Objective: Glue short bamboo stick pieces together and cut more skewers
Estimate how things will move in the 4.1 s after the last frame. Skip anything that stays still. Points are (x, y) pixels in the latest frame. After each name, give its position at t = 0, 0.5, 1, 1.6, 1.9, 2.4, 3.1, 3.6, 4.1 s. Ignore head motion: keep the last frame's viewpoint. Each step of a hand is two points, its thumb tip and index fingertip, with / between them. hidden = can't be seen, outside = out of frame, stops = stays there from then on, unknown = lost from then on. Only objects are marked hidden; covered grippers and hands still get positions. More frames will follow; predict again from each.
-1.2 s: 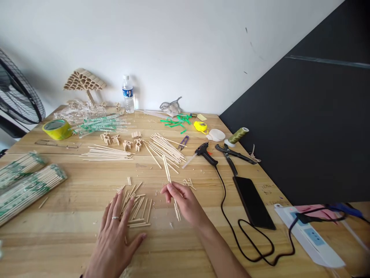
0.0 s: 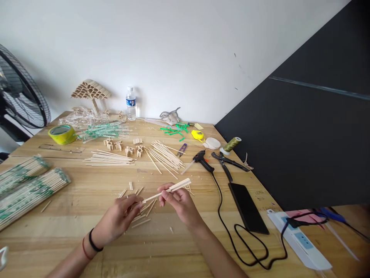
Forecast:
long bamboo stick assembly with forked end: (162, 193) (154, 210) (150, 217) (135, 205) (136, 203) (138, 203) stops
left hand: (143, 205)/(145, 210) (144, 222)/(147, 228) (138, 213)/(141, 223) (151, 216)/(148, 226) (149, 217)/(142, 232) (148, 219)/(140, 232) (150, 218)/(137, 233) (151, 217)/(142, 234) (148, 218)/(146, 229)
right hand: (162, 191)/(158, 193) (156, 210)/(153, 209) (154, 216)/(151, 215) (147, 218)/(144, 219) (149, 219)/(144, 221) (149, 218)/(142, 223) (148, 219)/(143, 232) (148, 217)/(145, 233) (150, 217)/(144, 225)

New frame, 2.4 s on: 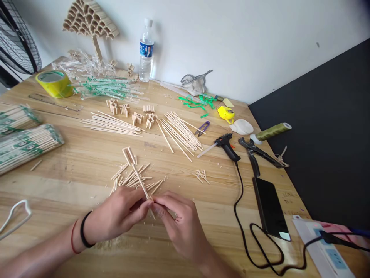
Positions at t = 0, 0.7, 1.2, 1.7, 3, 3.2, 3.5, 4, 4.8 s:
long bamboo stick assembly with forked end: (140, 181) (140, 182) (139, 180) (141, 180) (150, 170) (172, 155) (161, 168) (139, 186) (134, 188)
medium glued bamboo stick pair: hidden (153, 219) (153, 216) (155, 215) (158, 205) (153, 200) (157, 226) stops
left hand: (151, 202)/(140, 214) (153, 202)/(135, 214) (154, 200)/(141, 215) (151, 200)/(147, 212) (148, 196)/(148, 207) (146, 191)/(141, 204) (158, 221)/(150, 223) (151, 197)/(143, 211) (147, 195)/(145, 213)
right hand: (152, 202)/(142, 206) (151, 203)/(143, 215) (151, 201)/(145, 217) (153, 200)/(145, 207) (166, 193)/(161, 201) (177, 183)/(170, 187) (163, 192)/(163, 201) (148, 212)/(148, 217) (154, 200)/(148, 219)

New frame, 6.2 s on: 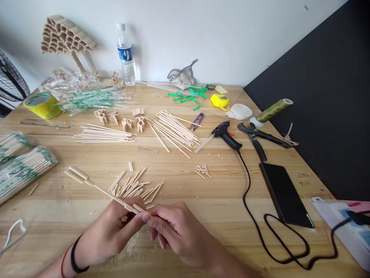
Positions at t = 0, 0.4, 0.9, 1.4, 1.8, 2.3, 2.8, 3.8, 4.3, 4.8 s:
long bamboo stick assembly with forked end: (110, 195) (104, 198) (107, 197) (97, 199) (103, 197) (143, 187) (153, 196) (153, 194) (153, 194) (148, 190)
left hand: (150, 211)/(148, 231) (148, 214)/(146, 238) (148, 212)/(144, 235) (141, 207)/(137, 229) (148, 208)/(145, 222) (149, 212)/(144, 227) (149, 223)/(147, 237) (150, 218)/(149, 239) (150, 217)/(147, 239) (149, 207)/(149, 229)
right hand: (145, 216)/(152, 239) (146, 213)/(154, 240) (151, 208)/(150, 235) (154, 211)/(153, 223) (150, 213)/(150, 220) (147, 218)/(146, 204) (147, 231)/(151, 224) (147, 227)/(153, 223) (147, 228)/(155, 225) (146, 214)/(147, 216)

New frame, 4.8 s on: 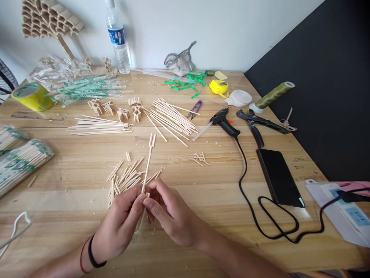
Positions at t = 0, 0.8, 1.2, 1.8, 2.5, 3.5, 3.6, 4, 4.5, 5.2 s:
long bamboo stick assembly with forked end: (146, 178) (150, 176) (139, 168) (122, 156) (98, 174) (94, 185) (99, 182) (101, 170) (113, 167) (122, 171)
short glued bamboo stick pair: hidden hidden (139, 203) (156, 188) (165, 185) (166, 162) (164, 164) (150, 178) (152, 181) (156, 185)
right hand: (143, 199)/(145, 202) (149, 195)/(157, 205) (152, 205)/(162, 212) (147, 192)/(146, 197) (151, 183)/(150, 195) (165, 170)/(165, 171) (165, 170)/(165, 175) (160, 181)/(150, 183) (160, 179)/(159, 179) (170, 182)/(171, 190)

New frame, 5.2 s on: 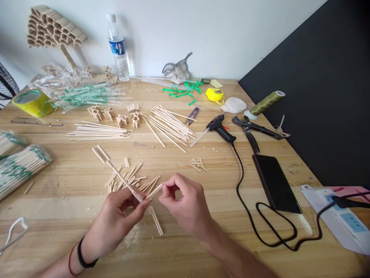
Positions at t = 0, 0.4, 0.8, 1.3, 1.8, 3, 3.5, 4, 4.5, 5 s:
long bamboo stick assembly with forked end: (120, 177) (120, 175) (119, 177) (138, 183) (120, 182) (127, 190) (122, 184) (119, 183) (134, 189) (140, 196)
short glued bamboo stick pair: (154, 192) (152, 187) (165, 179) stops
left hand: (149, 200)/(147, 205) (148, 195)/(145, 197) (147, 195)/(141, 191) (151, 212)/(151, 209) (127, 182)/(129, 200) (141, 200)/(140, 217) (137, 187)/(134, 210) (132, 186)/(129, 208) (141, 196)/(136, 215) (150, 208)/(144, 226)
right hand: (168, 188)/(169, 197) (160, 182)/(158, 186) (169, 173)/(164, 172) (146, 207)/(150, 214) (151, 210)/(147, 225) (147, 212)/(145, 222) (147, 213)/(141, 221) (147, 209)/(141, 212) (141, 219)/(140, 225) (143, 226)/(151, 238)

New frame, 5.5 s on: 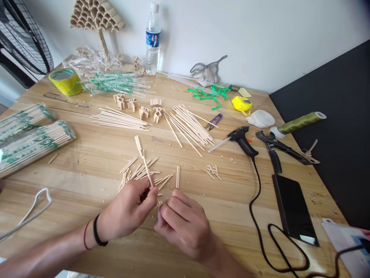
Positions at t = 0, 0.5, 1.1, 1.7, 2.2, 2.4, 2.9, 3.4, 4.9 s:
long bamboo stick assembly with forked end: (149, 177) (122, 152) (127, 176) (140, 222) (141, 225) (149, 209) (158, 200) (159, 204) (159, 194)
left hand: (159, 188)/(147, 204) (135, 161)/(131, 179) (150, 182)/(161, 180) (163, 201)/(156, 207) (164, 203)/(155, 219) (162, 203)/(152, 220) (165, 201)/(157, 214) (164, 207)/(159, 216) (159, 196)/(151, 214)
right hand: (161, 205)/(160, 226) (171, 206)/(168, 215) (171, 187)/(168, 191) (167, 190)/(166, 199) (168, 193)/(172, 209) (170, 191)/(172, 207) (162, 197)/(165, 202) (163, 204)/(167, 205) (170, 187)/(175, 206)

